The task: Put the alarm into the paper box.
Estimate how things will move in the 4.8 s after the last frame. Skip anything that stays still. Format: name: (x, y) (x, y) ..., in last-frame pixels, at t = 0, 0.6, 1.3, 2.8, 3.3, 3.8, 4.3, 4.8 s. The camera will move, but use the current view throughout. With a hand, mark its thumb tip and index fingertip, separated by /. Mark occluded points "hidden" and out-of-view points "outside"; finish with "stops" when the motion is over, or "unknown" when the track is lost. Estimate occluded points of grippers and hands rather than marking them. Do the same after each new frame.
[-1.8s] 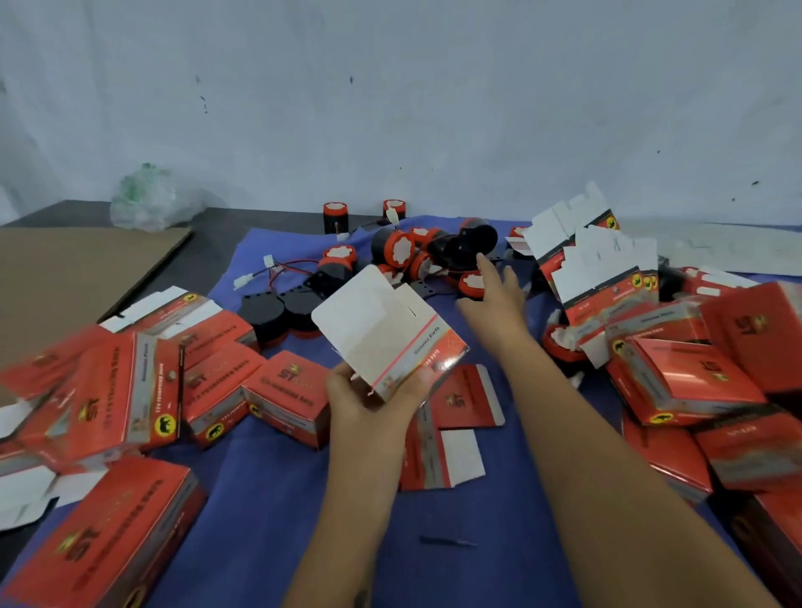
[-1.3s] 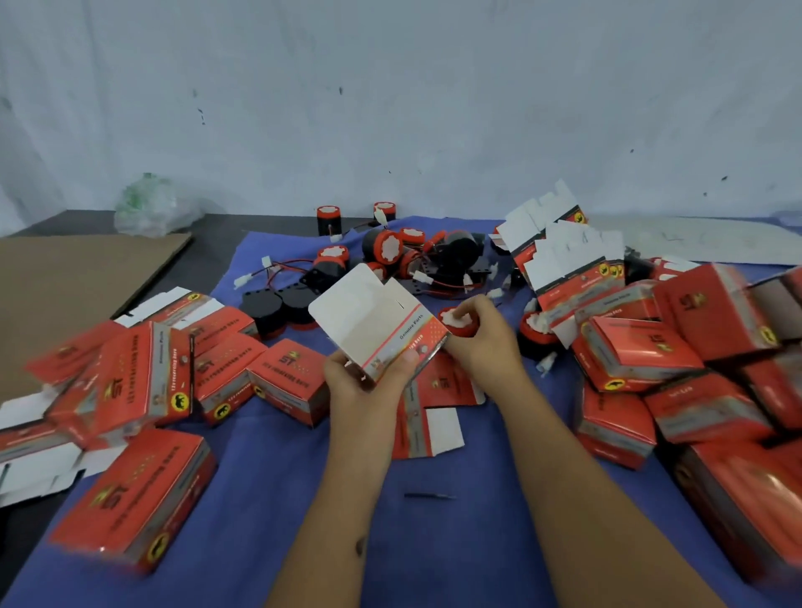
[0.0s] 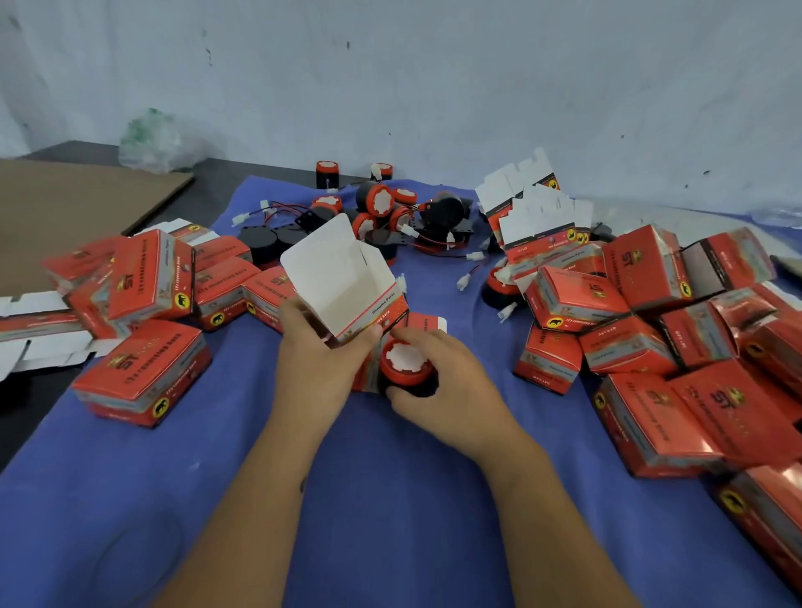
red paper box: (357, 301) (391, 343) (388, 346) (397, 358) stops
red and black wired alarm: (407, 365) (392, 330) (375, 334) (380, 349) (385, 349) (383, 350) stops
left hand: (375, 327)/(329, 304) (392, 368)/(383, 321) (379, 338)/(352, 282) (383, 335)/(379, 299) (391, 335)/(386, 316) (392, 334)/(385, 320) (390, 335)/(379, 308) (391, 332)/(364, 324)
right hand: (388, 391)/(384, 333) (385, 359)/(393, 295) (410, 326)/(409, 299) (413, 333)/(420, 300) (418, 316)/(415, 299) (433, 311)/(401, 290) (431, 312)/(427, 298) (425, 301)/(415, 298)

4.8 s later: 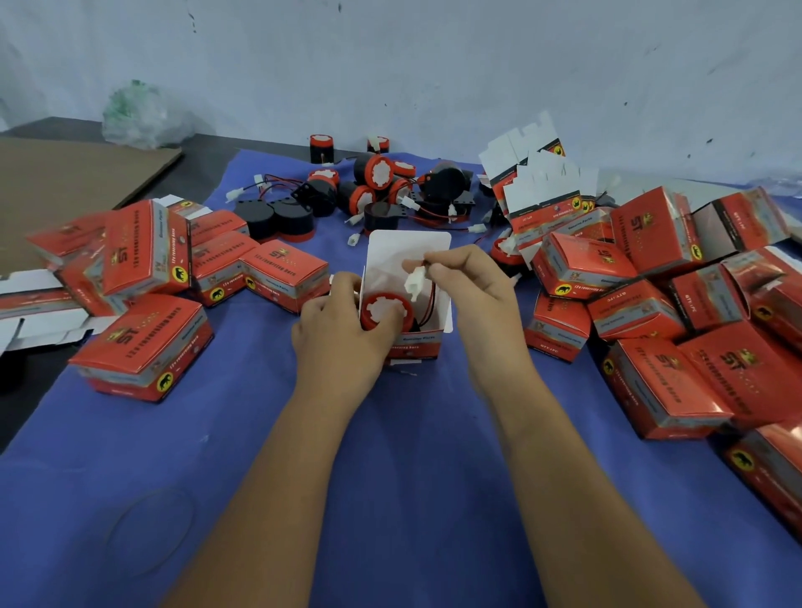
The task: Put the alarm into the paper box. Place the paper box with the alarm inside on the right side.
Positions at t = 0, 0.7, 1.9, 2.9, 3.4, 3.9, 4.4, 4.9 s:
red paper box: (403, 326) (405, 328) (399, 330) (399, 322) (403, 320) (396, 322) (227, 294) (217, 343)
red paper box: (403, 361) (403, 361) (403, 361) (403, 361) (403, 361) (403, 361) (385, 315) (414, 320)
left hand: (397, 302)/(369, 295) (395, 297)/(362, 284) (373, 310)/(383, 296) (383, 302)/(389, 288) (385, 313)/(392, 299) (400, 356)/(399, 304) (313, 287)/(320, 240) (354, 317)/(364, 287)
right hand: (432, 269)/(422, 264) (444, 293)/(437, 275) (446, 327)/(410, 300) (429, 301)/(410, 284) (425, 316)/(415, 303) (422, 309)/(418, 323) (379, 344)/(367, 332) (362, 377)/(415, 345)

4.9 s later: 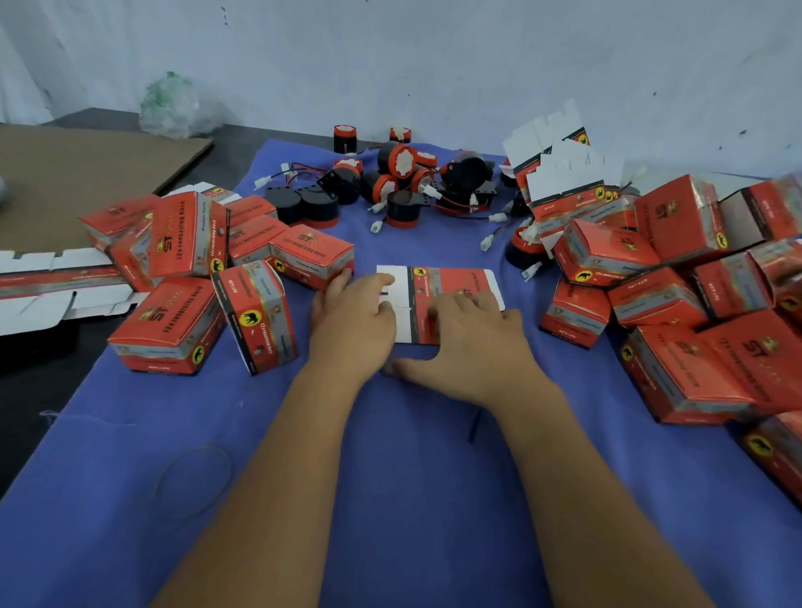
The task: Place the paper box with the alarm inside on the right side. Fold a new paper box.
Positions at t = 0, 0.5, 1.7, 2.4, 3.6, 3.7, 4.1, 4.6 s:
red paper box: (436, 301) (439, 306) (433, 279) (427, 281) (441, 274) (443, 270) (424, 273) (434, 286)
left hand: (377, 299)/(387, 271) (359, 272)/(384, 263) (420, 291)/(419, 279) (401, 307)/(383, 283) (432, 291)/(402, 270) (430, 285)/(397, 273) (408, 248)/(403, 226) (398, 236)/(431, 229)
right hand: (385, 354)/(435, 326) (389, 345)/(438, 320) (460, 283)/(475, 297) (421, 305)/(433, 316) (440, 293)/(465, 246) (440, 291)/(488, 221) (443, 271)/(449, 227) (442, 264)/(448, 241)

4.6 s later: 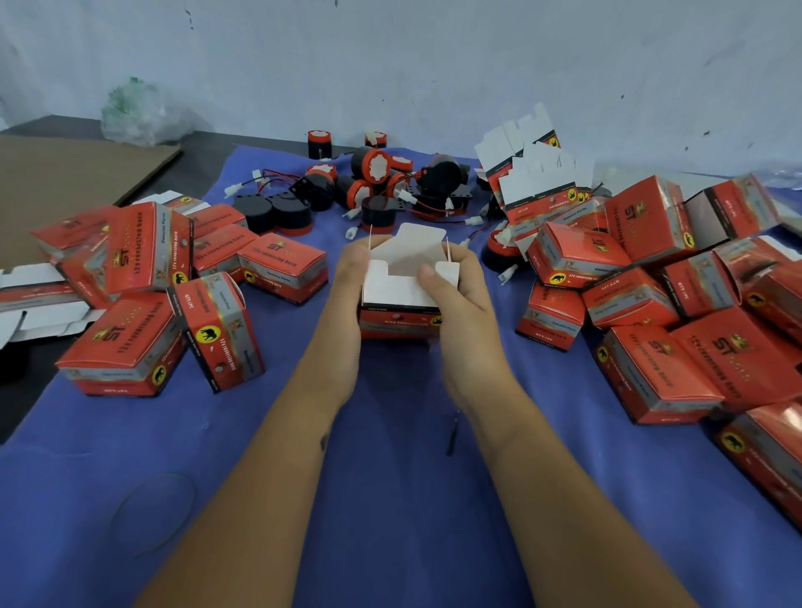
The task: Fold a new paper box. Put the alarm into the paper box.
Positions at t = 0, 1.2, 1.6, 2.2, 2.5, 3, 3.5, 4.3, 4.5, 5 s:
red paper box: (405, 295) (409, 305) (402, 302) (362, 262) (323, 257) (337, 260) (335, 255) (393, 304) (396, 306) (387, 309)
red and black wired alarm: (378, 213) (378, 213) (378, 213) (378, 213) (377, 205) (402, 249) (438, 302) (398, 291) (397, 291) (373, 300)
left hand: (366, 244)/(401, 236) (391, 281)/(406, 273) (383, 286)/(391, 255) (370, 269)/(348, 247) (333, 257)/(286, 248) (352, 259)/(305, 250) (324, 253)/(295, 245) (397, 335)/(382, 281) (393, 336)/(385, 280) (380, 291)/(365, 251)
right hand: (414, 272)/(419, 248) (413, 284)/(406, 269) (406, 285)/(411, 264) (414, 263)/(414, 240) (374, 207)/(377, 176) (382, 261)/(394, 235) (422, 310)/(454, 291) (384, 312)/(395, 251) (381, 310)/(396, 261) (454, 270)/(460, 298)

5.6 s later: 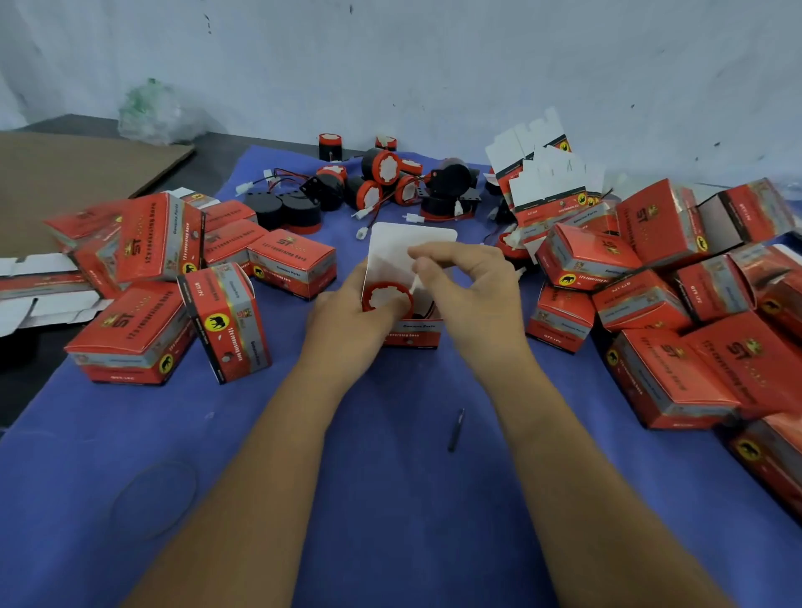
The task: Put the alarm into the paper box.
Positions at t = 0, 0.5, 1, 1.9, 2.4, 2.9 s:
left hand: (408, 295)/(401, 264) (409, 294)/(396, 270) (362, 272)/(393, 273) (378, 296)/(397, 269) (389, 300)/(401, 277) (388, 296)/(404, 281)
right hand: (422, 260)/(413, 249) (434, 292)/(443, 244) (423, 284)/(403, 292) (435, 314)/(413, 286) (431, 304)/(424, 281) (430, 296)/(422, 289)

